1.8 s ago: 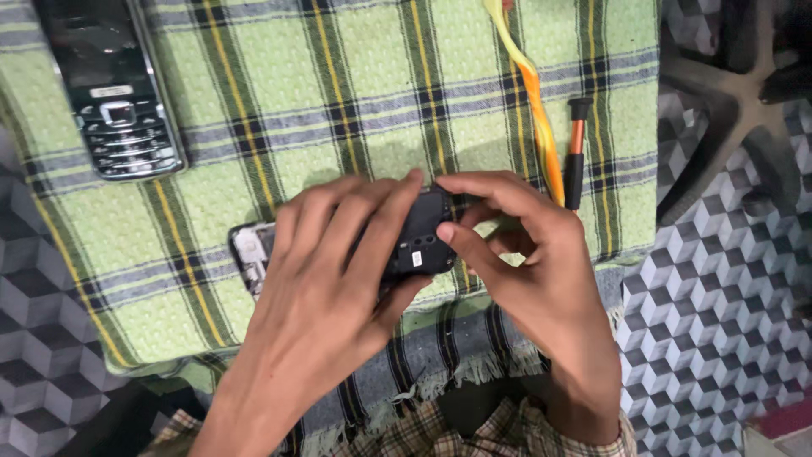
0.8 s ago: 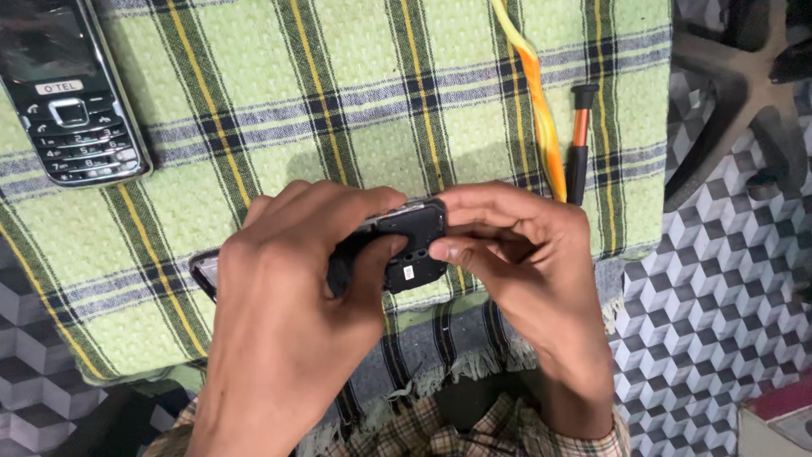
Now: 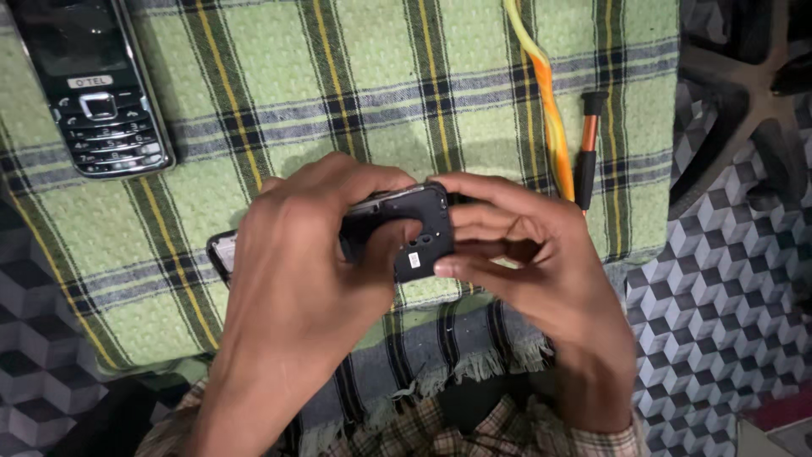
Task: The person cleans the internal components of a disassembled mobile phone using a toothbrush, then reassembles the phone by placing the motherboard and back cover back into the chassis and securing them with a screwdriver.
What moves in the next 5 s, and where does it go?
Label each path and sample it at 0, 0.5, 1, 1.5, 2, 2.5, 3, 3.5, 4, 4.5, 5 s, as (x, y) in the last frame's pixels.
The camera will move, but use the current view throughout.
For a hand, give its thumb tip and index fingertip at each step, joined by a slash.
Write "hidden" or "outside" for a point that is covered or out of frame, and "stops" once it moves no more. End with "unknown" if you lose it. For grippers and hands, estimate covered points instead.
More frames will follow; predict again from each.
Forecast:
opened smartphone chassis with battery: (332, 246) (333, 246) (338, 235) (345, 236) stops
black plastic motherboard cover: (415, 235) (412, 236) (414, 224) (413, 217) (420, 220) (276, 222) (159, 216) (139, 211) (154, 203) stops
left hand: (393, 231)/(404, 188) (396, 239)/(398, 196) (427, 269)/(408, 186) (425, 276)/(389, 165) (430, 282)/(407, 170) (326, 260)/(228, 154) (165, 280)/(137, 167) (140, 275)/(160, 172) (145, 270)/(150, 164) (167, 264)/(148, 159) (166, 260)/(137, 161)
right hand: (439, 264)/(435, 178) (458, 257)/(435, 199) (463, 247)/(454, 177) (507, 231)/(525, 182) (506, 228)/(514, 197) (450, 273)/(459, 224) (432, 261)/(453, 218) (424, 260)/(452, 206) (375, 254)/(400, 189) (376, 284)/(394, 223) (411, 265)/(431, 224)

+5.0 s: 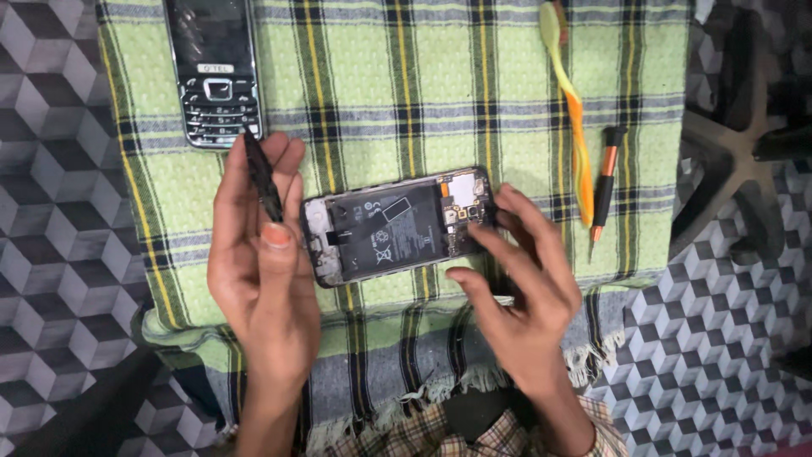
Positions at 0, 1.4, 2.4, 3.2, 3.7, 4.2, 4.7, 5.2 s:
black plastic motherboard cover: (263, 179) (465, 212) stops
yellow and orange toothbrush: (574, 107) (574, 107) (574, 107) (576, 107) (534, 164) stops
black and copper precision screwdriver: (605, 188) (605, 188) (605, 188) (605, 188) (605, 188) (646, 214) (689, 212) (761, 174)
left hand: (274, 220)/(245, 149) (476, 276)/(464, 191) (460, 247)/(478, 218) (474, 257)/(479, 216) (479, 261)/(482, 209) (478, 250)/(479, 197) (480, 262)/(471, 210) (484, 274)/(460, 161)
right hand: (445, 262)/(465, 227) (548, 250)/(542, 215) (539, 250)/(515, 227) (563, 181)/(594, 153) (577, 237)/(602, 219) (616, 227)/(748, 166) (693, 223)/(767, 166) (792, 144)/(724, 154)

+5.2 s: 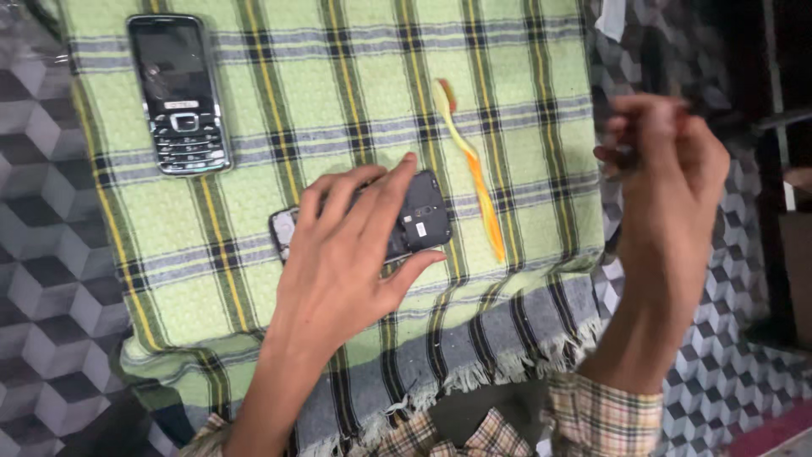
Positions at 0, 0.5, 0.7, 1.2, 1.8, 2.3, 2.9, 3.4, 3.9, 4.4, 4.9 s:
opened smartphone chassis with battery: (362, 223) (362, 223) (362, 223) (352, 249) (255, 326) (283, 330) (283, 290) (371, 219) stops
black plastic motherboard cover: (420, 212) (420, 212) (420, 212) (403, 221) (308, 285) (336, 294) (339, 258) (428, 203) (425, 179) (366, 134) (366, 134)
yellow and orange toothbrush: (473, 165) (473, 165) (473, 165) (475, 163) (600, 153) (611, 143) (622, 142) (539, 116) stops
black and copper precision screwdriver: (647, 137) (636, 194) (637, 209) (532, 250) (639, 260) (648, 257) (658, 258) (611, 216) (603, 217) (603, 226) (491, 226)
left hand: (443, 257)/(404, 160) (446, 267)/(414, 160) (444, 259)/(412, 157) (393, 291)/(371, 178) (307, 349)/(247, 300) (325, 364)/(271, 332) (323, 336)/(265, 288) (441, 275)/(412, 160) (440, 222)/(416, 129) (424, 248)/(384, 146) (396, 212)/(380, 173)
right hand: (660, 109)/(619, 127) (640, 187)/(654, 164) (640, 205)/(658, 180) (497, 243)/(520, 225) (602, 236)/(604, 237) (611, 235)/(613, 259) (627, 233)/(619, 225) (570, 195)/(572, 195) (557, 194)/(559, 191) (564, 198)/(574, 186) (445, 222)/(455, 193)

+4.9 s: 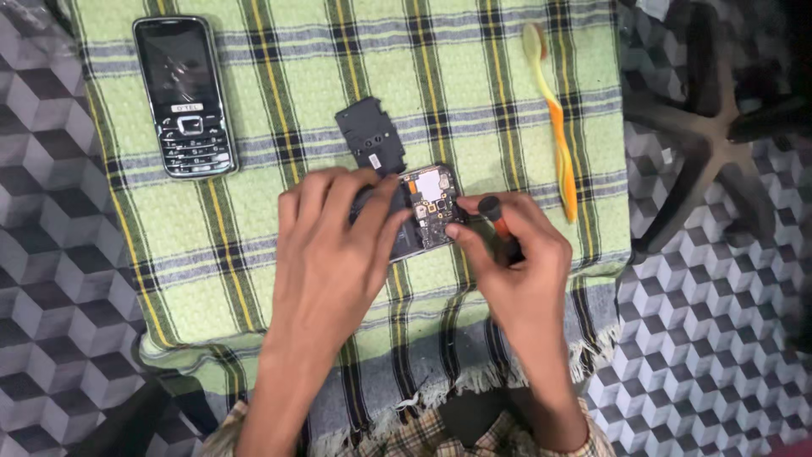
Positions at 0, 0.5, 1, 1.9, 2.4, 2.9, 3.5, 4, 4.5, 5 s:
black and copper precision screwdriver: (502, 232) (498, 233) (496, 235) (494, 236) (503, 236) (483, 241) (496, 231) (487, 226) (497, 214) (519, 214)
left hand: (404, 215)/(388, 175) (396, 199)/(390, 191) (419, 237)/(417, 206) (417, 243)/(415, 237) (394, 247)/(408, 221) (430, 257)/(403, 171) (421, 257)/(408, 182) (429, 261)/(398, 176) stops
right hand: (454, 226)/(466, 197) (456, 227)/(469, 198) (455, 229)/(463, 201) (470, 233)/(470, 202) (464, 229)/(474, 203) (457, 230)/(467, 217) (448, 233)/(468, 195) (449, 221)/(464, 199) (452, 223)/(459, 201) (483, 210)/(473, 187)

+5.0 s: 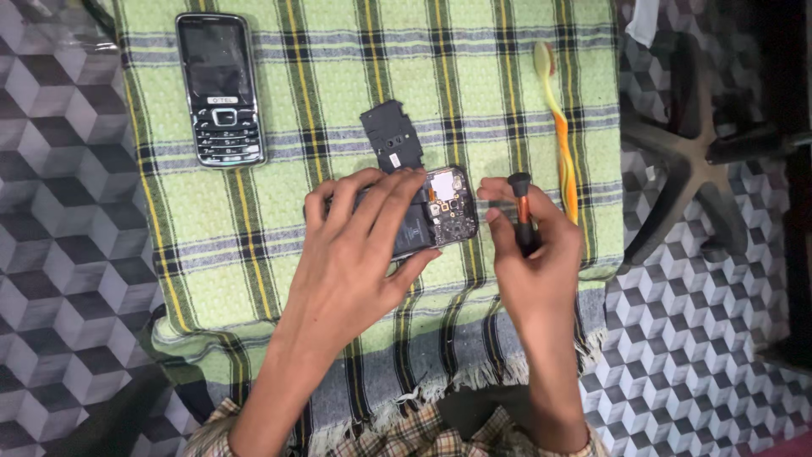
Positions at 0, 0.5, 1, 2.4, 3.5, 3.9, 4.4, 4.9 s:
black and copper precision screwdriver: (524, 216) (487, 254) (524, 221) (537, 199) (539, 202) (542, 199) (555, 197) (528, 189)
right hand: (490, 211)/(482, 189) (480, 250)/(494, 188) (492, 221)/(501, 188) (562, 195)/(557, 185) (563, 194)/(556, 186) (567, 194)/(560, 186) (575, 187)/(572, 178) (550, 180)/(542, 174)

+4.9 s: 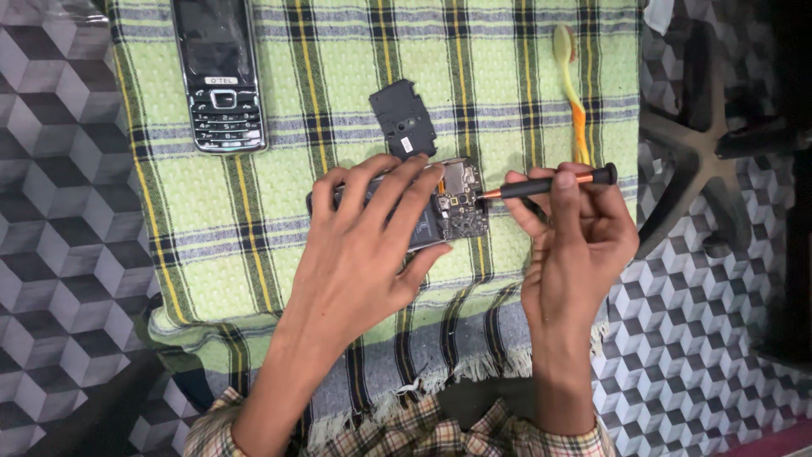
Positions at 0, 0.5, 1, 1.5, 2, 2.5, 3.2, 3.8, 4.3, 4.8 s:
phone motherboard with silver shield: (461, 198) (507, 172) (511, 161) (516, 155) (507, 161) (510, 157) (526, 152) (526, 157) (524, 157) (435, 206)
black and copper precision screwdriver: (543, 185) (598, 189) (639, 208) (636, 219) (613, 202) (611, 198) (660, 220) (634, 209) (639, 210) (650, 244)
left hand: (448, 252)/(432, 167) (488, 212)/(512, 119) (507, 195)/(534, 168) (516, 178)/(504, 116) (503, 185)/(493, 129) (503, 183)/(499, 125) (515, 173)/(519, 126) (522, 184)/(510, 139) (520, 179)/(513, 138) (441, 243)/(418, 173)
right hand: (567, 176)/(559, 169) (647, 184)/(632, 178) (667, 210)/(663, 198) (668, 219)/(663, 209) (638, 201)/(638, 191) (641, 199)/(636, 187) (694, 227)/(678, 222) (656, 209)/(657, 200) (656, 211)/(661, 205) (636, 241)/(622, 242)

